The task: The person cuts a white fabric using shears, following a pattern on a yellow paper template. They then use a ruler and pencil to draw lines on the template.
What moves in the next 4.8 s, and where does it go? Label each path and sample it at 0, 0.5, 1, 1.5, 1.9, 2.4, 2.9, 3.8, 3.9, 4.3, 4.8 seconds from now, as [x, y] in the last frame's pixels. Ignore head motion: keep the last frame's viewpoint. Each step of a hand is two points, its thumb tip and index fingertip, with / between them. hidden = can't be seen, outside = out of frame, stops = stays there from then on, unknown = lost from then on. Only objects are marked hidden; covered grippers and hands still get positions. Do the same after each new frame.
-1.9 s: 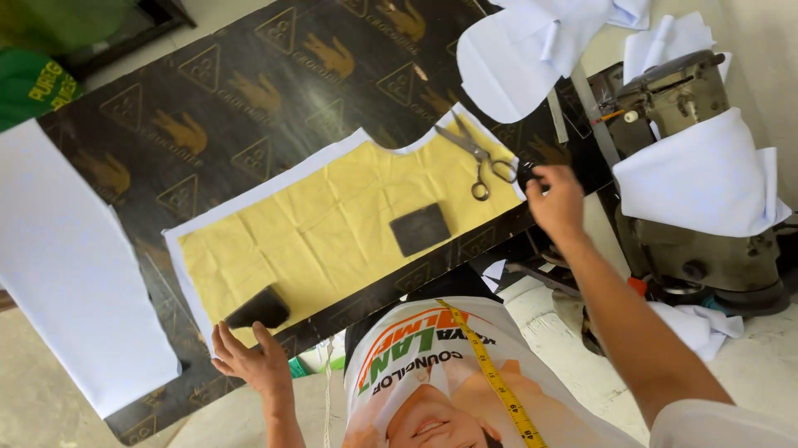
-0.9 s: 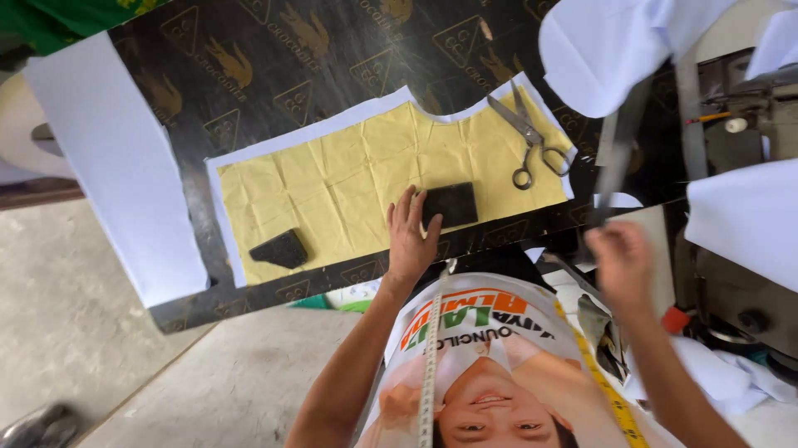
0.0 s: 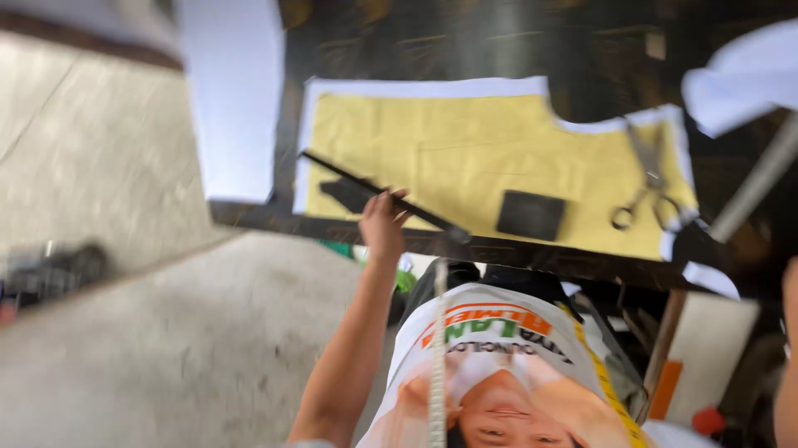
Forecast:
long black ruler: [384, 195] [394, 187] [404, 181] [404, 181] [404, 181] [386, 175] [393, 166] stops
yellow pencil: outside outside outside [785, 282] [613, 239] [416, 188] [451, 65] [367, 88] [372, 92] [348, 73] [352, 84]
angular black stone weight: [348, 193] [348, 193] [350, 186] [342, 190] [344, 192] [348, 189] [330, 188] stops
yellow paper template: [489, 162] [489, 162] [489, 162] [489, 162] [489, 162] [489, 162] [489, 162] [489, 162] [489, 162] [489, 162] [450, 146]
left hand: [387, 193]/[387, 190] [402, 182]/[412, 188] [368, 196]/[352, 179] [374, 202]/[366, 185] [365, 194]/[327, 179] [365, 193]/[326, 176] [394, 168]/[343, 160] stops
right hand: [786, 225]/[796, 210] outside outside [793, 297]/outside [671, 240]/[672, 231] [423, 193]/[408, 174] [435, 78]/[436, 88] [375, 83]/[372, 84] [377, 85]/[373, 85] [359, 70]/[352, 75] [361, 105]/[366, 98]

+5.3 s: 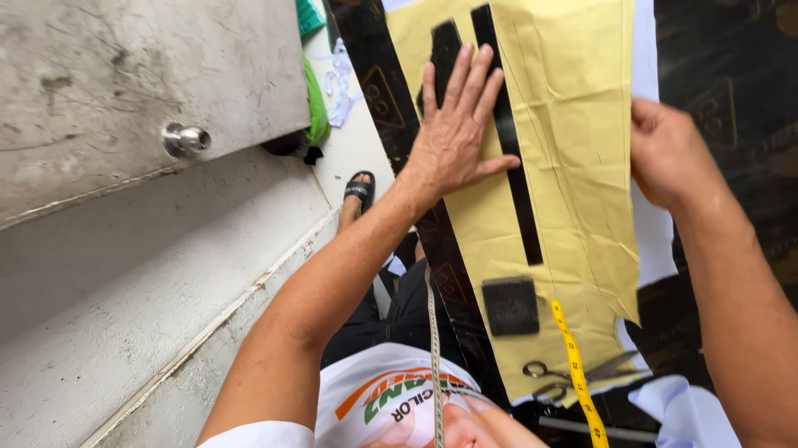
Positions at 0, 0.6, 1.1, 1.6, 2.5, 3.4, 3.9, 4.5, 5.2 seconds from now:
yellow paper template: [539, 180] [533, 180] [534, 183] [534, 182] [531, 181] [538, 179] [529, 190] [531, 194] [542, 233]
white fabric panel cut to the template's shape: [653, 224] [653, 224] [653, 224] [653, 224] [653, 224] [627, 1] [587, 54] [628, 336] [623, 329]
left hand: [525, 162]/[500, 65] [521, 162]/[502, 67] [520, 163]/[501, 66] [526, 166]/[504, 69] [522, 165]/[504, 68] [522, 164]/[503, 65] [521, 165]/[503, 67] [520, 167]/[502, 72] [545, 271]/[532, 200]
right hand: [593, 126]/[588, 108] [555, 54]/[592, 57] [555, 33]/[574, 50] [539, 46]/[559, 60] [605, 272]/[600, 266] [573, 53]/[575, 46] [565, 85]/[564, 81] [599, 249]/[591, 238] [598, 243]/[597, 234]

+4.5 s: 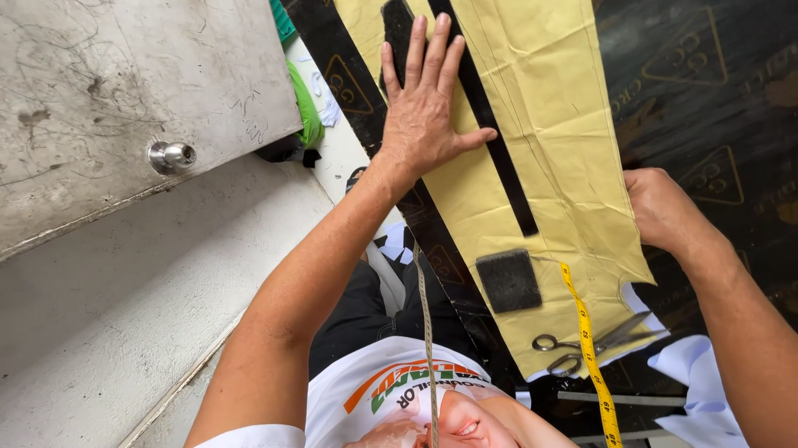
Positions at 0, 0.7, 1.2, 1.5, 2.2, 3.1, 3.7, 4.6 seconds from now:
long black ruler: [485, 115] [485, 115] [485, 115] [485, 115] [485, 115] [485, 115] [485, 115] [529, 175]
yellow pencil: hidden hidden hidden hidden [673, 280] [651, 300] [636, 313] [548, 215]
angular black stone weight: [398, 30] [398, 30] [398, 30] [398, 30] [398, 30] [398, 30] [398, 30] [406, 73]
yellow paper template: [517, 162] [533, 202] [535, 211] [534, 216] [541, 200] [513, 193] [515, 167] [515, 167]
white fabric panel cut to the template's shape: [636, 299] [627, 284] [615, 271] [615, 279] [606, 124] stops
left hand: [497, 134]/[460, 34] [541, 240]/[514, 166] [542, 243]/[516, 170] [542, 242]/[515, 171] [542, 242]/[515, 172] [544, 242]/[515, 170] [541, 242]/[512, 172] [410, 136]/[441, 43]
right hand: [593, 210]/[584, 200] [589, 203]/[588, 194] [587, 237]/[588, 223] [609, 280]/[610, 277] [688, 302]/[684, 288] [584, 219]/[579, 214] [657, 327]/[644, 313] [530, 229]/[555, 228]

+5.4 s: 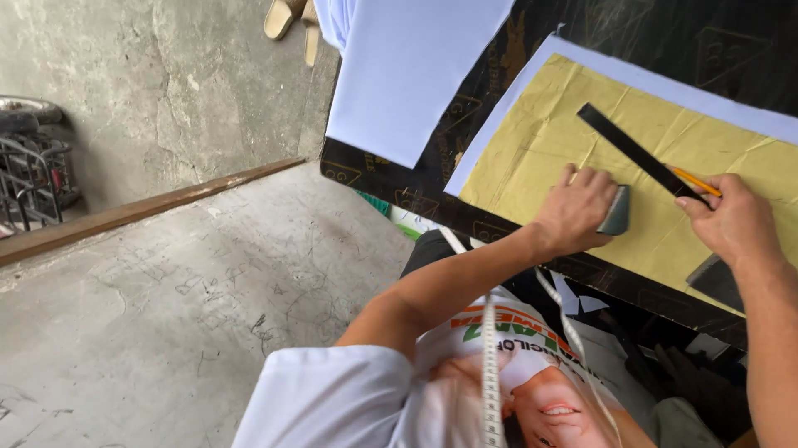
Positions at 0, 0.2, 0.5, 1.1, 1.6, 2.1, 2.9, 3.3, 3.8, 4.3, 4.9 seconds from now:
long black ruler: [655, 167] [655, 165] [651, 160] [651, 163] [611, 145] [556, 111] stops
yellow pencil: [694, 182] [699, 182] [702, 192] [687, 183] [589, 187] [462, 164] [457, 140] [467, 130] [482, 127] stops
yellow paper template: [655, 180] [655, 180] [655, 180] [655, 180] [655, 180] [655, 180] [655, 180] [655, 180] [655, 180] [628, 182] [631, 182]
left hand: [608, 241]/[614, 186] [619, 233]/[619, 181] [514, 199]/[528, 166] [529, 211]/[536, 188] [561, 176]/[563, 176] [473, 181]/[477, 179] [453, 154]/[460, 156] [458, 143]/[463, 142] [467, 136]/[475, 136] [472, 131]/[479, 130] [481, 130]/[488, 129]
right hand: [680, 201]/[703, 193] [680, 199]/[704, 190] [685, 199]/[702, 196] [690, 202]/[700, 209] [579, 197]/[576, 196] [489, 217]/[497, 194] [514, 205]/[545, 141] [511, 204]/[544, 142] [507, 201]/[538, 137] [501, 196]/[535, 131] [497, 194]/[532, 130]

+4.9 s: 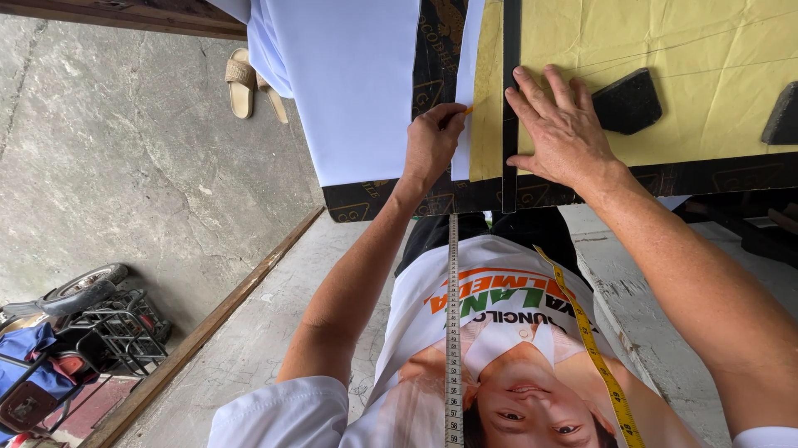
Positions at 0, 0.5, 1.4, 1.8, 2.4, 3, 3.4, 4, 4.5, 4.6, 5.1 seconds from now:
long black ruler: [511, 95] [511, 95] [511, 95] [511, 95] [511, 95] [511, 95] [511, 95] [511, 95] [557, 106] [570, 114] outside
yellow pencil: [465, 112] hidden hidden hidden hidden [462, 130] [471, 142] [486, 160] [498, 175] [521, 173] outside
yellow paper template: [648, 72] [648, 74] [638, 76] [642, 77] [640, 78] [639, 77] [640, 74] [646, 78] [714, 68] stops
white fabric panel cut to the template's shape: [466, 75] [466, 75] [466, 75] [466, 75] [466, 75] [466, 75] [463, 92] [468, 87] outside stops
left hand: [461, 117]/[467, 111] [468, 114]/[473, 109] [468, 114]/[473, 108] [468, 113]/[474, 108] [468, 113]/[472, 108] [449, 139]/[458, 133] [448, 132]/[456, 127] [449, 138]/[455, 147] [482, 188]/[484, 173] [507, 187]/[512, 174] outside
right hand: [509, 167]/[511, 90] [509, 167]/[507, 88] [511, 165]/[507, 90] [509, 165]/[506, 90] [508, 164]/[506, 89] [508, 164]/[507, 90] [507, 164]/[506, 90] [508, 164]/[509, 89] [526, 210]/[522, 232] [549, 226]/[546, 244] outside/[797, 210]

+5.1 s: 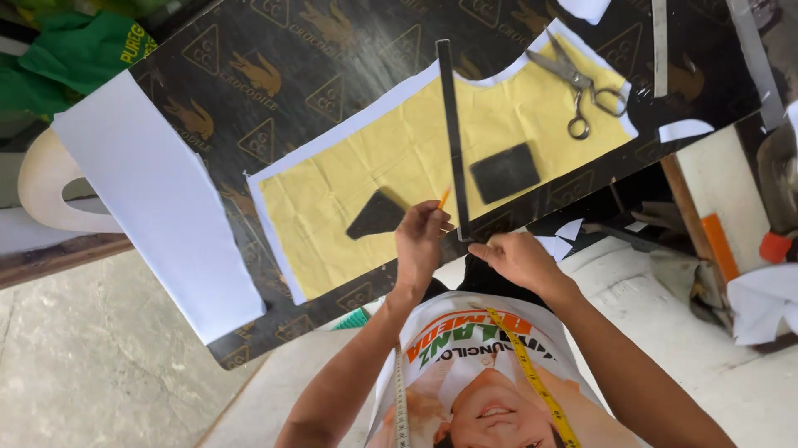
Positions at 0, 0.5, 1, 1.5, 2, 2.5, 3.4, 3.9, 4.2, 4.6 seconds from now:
long black ruler: [454, 139] [469, 122] [467, 123] [463, 124] [465, 125] [488, 118] [496, 114] stops
yellow pencil: [443, 202] hidden hidden hidden hidden hidden [725, 8] [648, 71] [666, 69] hidden
rectangular black stone weight: [504, 173] [504, 173] [510, 174] [647, 56] [754, 30] stops
metal tailor's shears: [580, 82] [593, 67] [653, 18] [653, 18] [653, 18] [653, 18] [695, 16] stops
left hand: [438, 212]/[441, 203] [481, 160]/[477, 146] [475, 139]/[455, 125] [463, 170]/[462, 123] [475, 167]/[466, 118] [520, 156]/[493, 101] [521, 148]/[491, 96] [523, 153]/[491, 96] stops
right hand: [475, 244]/[480, 252] [574, 104]/[583, 83] [535, 159]/[535, 117] [628, 79]/[670, 47] [561, 121]/[555, 91] [541, 134]/[532, 105] [709, 21]/[692, 12] [630, 74]/[632, 69] [647, 68]/[650, 66] [655, 116]/[651, 136]

